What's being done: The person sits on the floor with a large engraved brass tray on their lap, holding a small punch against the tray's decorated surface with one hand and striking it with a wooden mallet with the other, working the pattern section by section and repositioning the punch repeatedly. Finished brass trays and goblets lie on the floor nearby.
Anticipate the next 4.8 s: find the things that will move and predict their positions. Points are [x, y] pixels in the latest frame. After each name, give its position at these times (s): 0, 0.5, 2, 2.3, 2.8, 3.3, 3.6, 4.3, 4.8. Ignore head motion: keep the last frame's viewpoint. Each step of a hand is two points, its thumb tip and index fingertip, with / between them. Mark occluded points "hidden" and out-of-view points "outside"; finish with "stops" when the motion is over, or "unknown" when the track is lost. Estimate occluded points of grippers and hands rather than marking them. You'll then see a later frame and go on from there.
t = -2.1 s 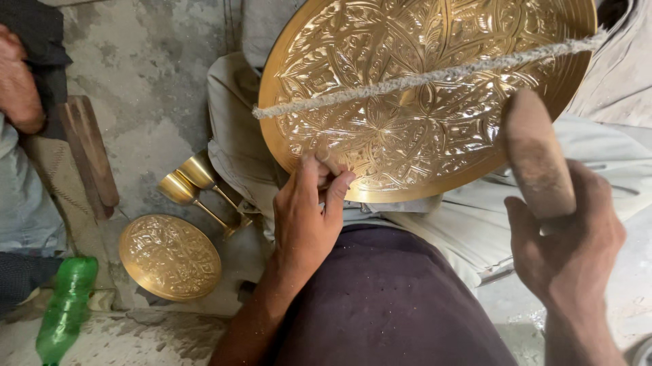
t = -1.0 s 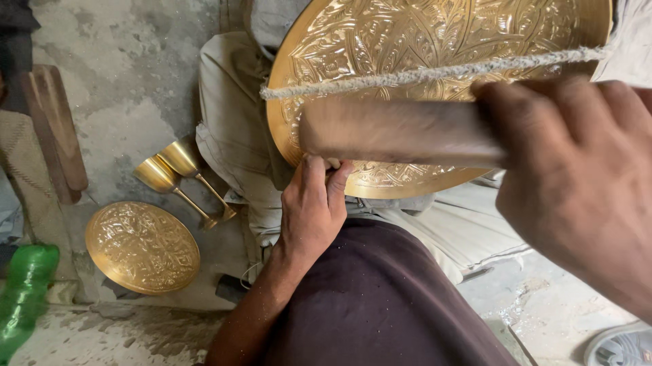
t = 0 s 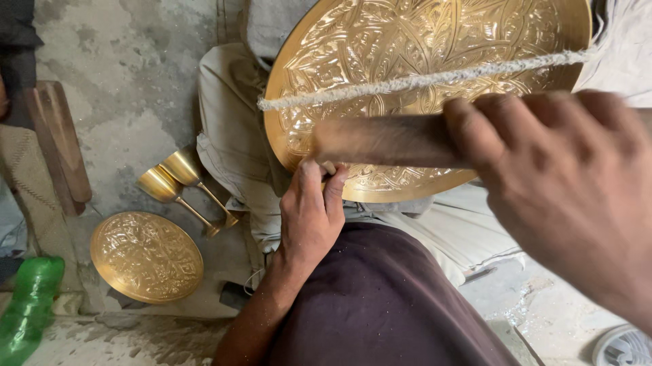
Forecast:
large engraved brass tray: [426, 69] [426, 69] [426, 69] [426, 69] [426, 69] [426, 69] [426, 69] [418, 96] [433, 137]
wooden mallet stick: [479, 140] [453, 133] [520, 187] [537, 202] [498, 213] [499, 212] [479, 230] [457, 290] [457, 290]
small engraving punch: [328, 169] [325, 165] [331, 168] [386, 169] [390, 169] [392, 166] [392, 168] [248, 79] [248, 133]
knotted white rope: [426, 79] [426, 79] [426, 79] [426, 79] [426, 79] [426, 79] [426, 79] [427, 56] [415, 62]
left hand: [344, 171]/[329, 166] [341, 172]/[326, 160] [352, 179]/[339, 163] [371, 180]/[391, 153] [382, 185]/[390, 160] [379, 183]/[392, 158] [381, 180]/[395, 156] [269, 98]/[262, 63] [291, 143]/[290, 123]
right hand: [508, 149]/[481, 101] [491, 150]/[483, 94] [531, 201]/[543, 159] [512, 228]/[549, 191] [502, 225]/[515, 187] [493, 236]/[507, 198] [479, 245]/[495, 212] [510, 129]/[520, 127] outside

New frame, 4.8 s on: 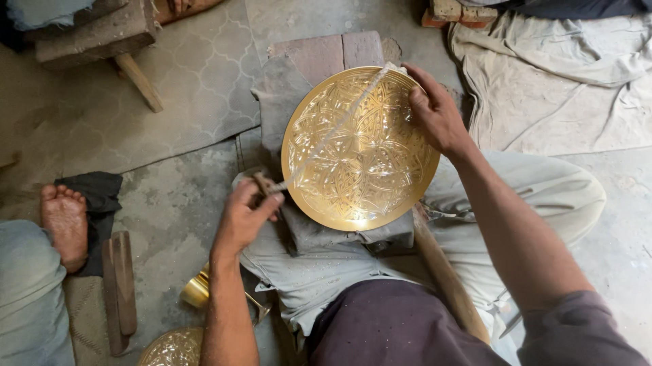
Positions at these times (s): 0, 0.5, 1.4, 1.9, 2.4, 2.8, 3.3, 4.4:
wooden mallet stick: [448, 277] [448, 277] [486, 243] [482, 187] [484, 188] [482, 196] stops
small engraving punch: [266, 188] [255, 171] [385, 195] [385, 197] [387, 198] [385, 205] stops
knotted white rope: [341, 124] [357, 145] [355, 158] stops
left hand: [292, 186]/[289, 179] [278, 169]/[277, 158] [391, 208]/[383, 195] [391, 209]/[385, 195] [390, 210]/[384, 196] [388, 215]/[381, 202] [384, 212]/[383, 197] [374, 216]/[381, 200]
right hand: [397, 62]/[393, 54] [468, 38]/[448, 85] [464, 267]/[483, 248] [492, 213]/[485, 181] [492, 218]/[488, 186] [493, 219]/[485, 190] [490, 224]/[479, 200] [486, 226]/[485, 200]

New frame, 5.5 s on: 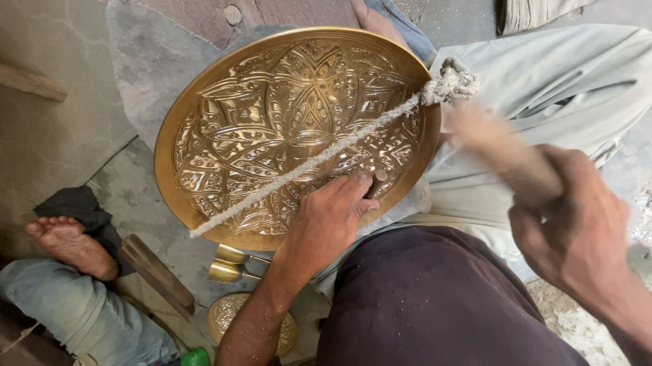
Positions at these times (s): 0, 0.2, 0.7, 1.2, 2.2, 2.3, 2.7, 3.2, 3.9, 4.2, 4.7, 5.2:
wooden mallet stick: [530, 175] [516, 180] [539, 172] [509, 207] [485, 165] [465, 166] [365, 184] [347, 180] [361, 159] [339, 156] [323, 163] [337, 149]
small engraving punch: [376, 183] [376, 184] [376, 186] [376, 194] [286, 235] [293, 226] [305, 223] [308, 223] [304, 222] [303, 220] [302, 222] [300, 226]
left hand: [371, 203]/[369, 179] [372, 203]/[370, 180] [371, 206]/[369, 182] [362, 208]/[370, 183] [299, 235]/[272, 219] [309, 225]/[290, 216] [320, 219]/[301, 217] [323, 218]/[306, 219] [322, 219]/[300, 215] [322, 218]/[302, 216] [319, 219]/[305, 222] [318, 221]/[300, 222]
right hand: [530, 202]/[530, 151] [525, 203]/[536, 159] [519, 209]/[527, 164] [524, 222]/[518, 174] [490, 194]/[493, 142] [483, 188]/[475, 143] [414, 167]/[349, 147] [373, 175]/[304, 155] [408, 154]/[334, 137] [388, 151]/[322, 117] [368, 162]/[303, 132] [417, 159]/[349, 126]

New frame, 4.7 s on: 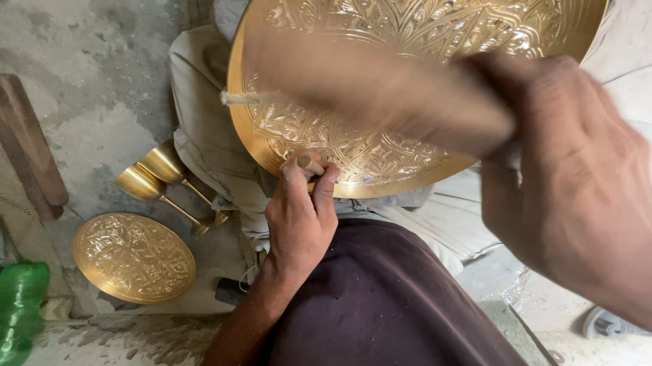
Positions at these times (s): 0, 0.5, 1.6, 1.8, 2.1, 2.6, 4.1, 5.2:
wooden mallet stick: [443, 104] [437, 100] [475, 130] [500, 126] [472, 124] [462, 132] [468, 125] [452, 126]
small engraving punch: [313, 166] [310, 168] [304, 171] [307, 178] [308, 166] [305, 163] [309, 161] [301, 167]
left hand: [333, 170]/[316, 166] [332, 172]/[312, 164] [327, 173]/[305, 168] [328, 169]/[307, 157] [325, 170]/[306, 161] [323, 166]/[307, 151] stops
right hand: [492, 127]/[461, 53] [514, 152]/[478, 82] [494, 141]/[444, 71] [499, 130]/[438, 46] [497, 125]/[444, 63] [505, 151]/[463, 92] [503, 141]/[466, 78] [509, 141]/[463, 85]

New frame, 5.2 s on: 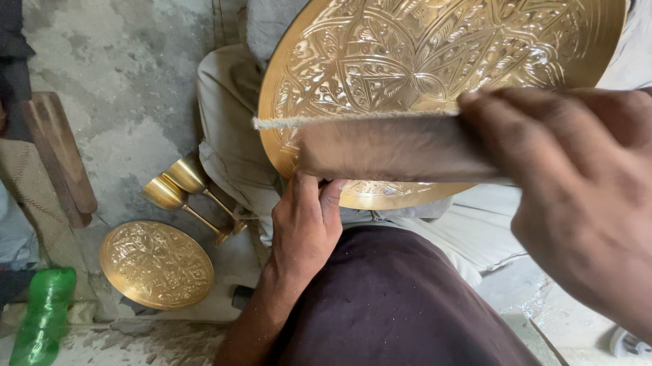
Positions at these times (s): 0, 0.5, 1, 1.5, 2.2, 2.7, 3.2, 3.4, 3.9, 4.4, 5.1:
large engraved brass tray: [439, 70] [439, 70] [439, 70] [439, 70] [416, 90] [424, 126] [411, 91] stops
wooden mallet stick: [474, 148] [481, 151] [481, 154] [520, 195] outside outside [446, 288] [450, 267] [641, 284] outside [631, 248]
small engraving punch: [321, 181] [323, 175] [320, 176] [284, 191] [242, 94] [223, 117] [244, 190] [343, 180] [470, 157] [473, 164] [482, 196]
knotted white rope: [428, 114] [428, 114] [428, 114] [428, 114] [427, 118] [447, 94] stops
left hand: [345, 179]/[323, 167] [343, 181]/[321, 164] [339, 180]/[319, 158] [298, 193]/[280, 179] [258, 101]/[245, 67] [248, 120]/[239, 102] [276, 200]/[259, 176] [363, 196]/[356, 172] [471, 181]/[473, 149] [459, 179]/[475, 158] [446, 206]/[483, 189]
right hand: [528, 159]/[482, 106] [517, 147]/[479, 86] [513, 153]/[483, 96] [543, 215]/[560, 170] [494, 148]/[487, 150] outside [395, 217]/[419, 206] [408, 223]/[416, 212] [566, 278]/[632, 266] [628, 214]/outside [566, 257]/[602, 252]

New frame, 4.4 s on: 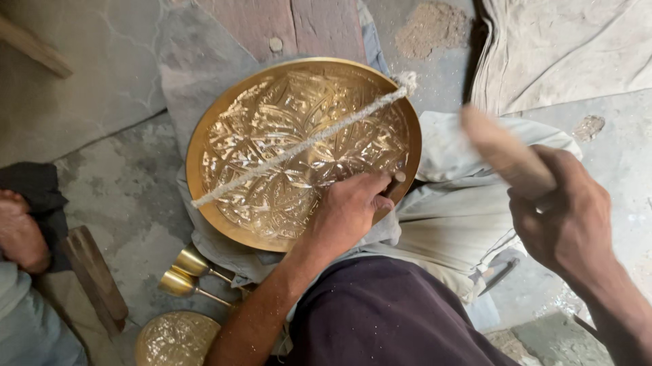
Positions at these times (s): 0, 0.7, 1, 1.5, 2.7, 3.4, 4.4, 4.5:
wooden mallet stick: [528, 173] [532, 214] [495, 225] [513, 163] [487, 180] [476, 194] [478, 207] [491, 193]
small engraving punch: [393, 184] [412, 207] [412, 207] [373, 194] [367, 199] [363, 200] [373, 204] [375, 201]
left hand: [389, 199]/[391, 179] [389, 224]/[409, 201] [384, 213]/[403, 202] [383, 213]/[374, 185] [378, 210]/[364, 201] [376, 214]/[367, 193] [376, 223]/[370, 198] [376, 225]/[369, 201]
right hand: [526, 186]/[533, 148] [511, 238]/[535, 224] [515, 242]/[520, 226] [530, 189]/[528, 186] [509, 185]/[500, 155] [500, 205]/[497, 189] [508, 211]/[494, 191] [510, 216]/[496, 195]

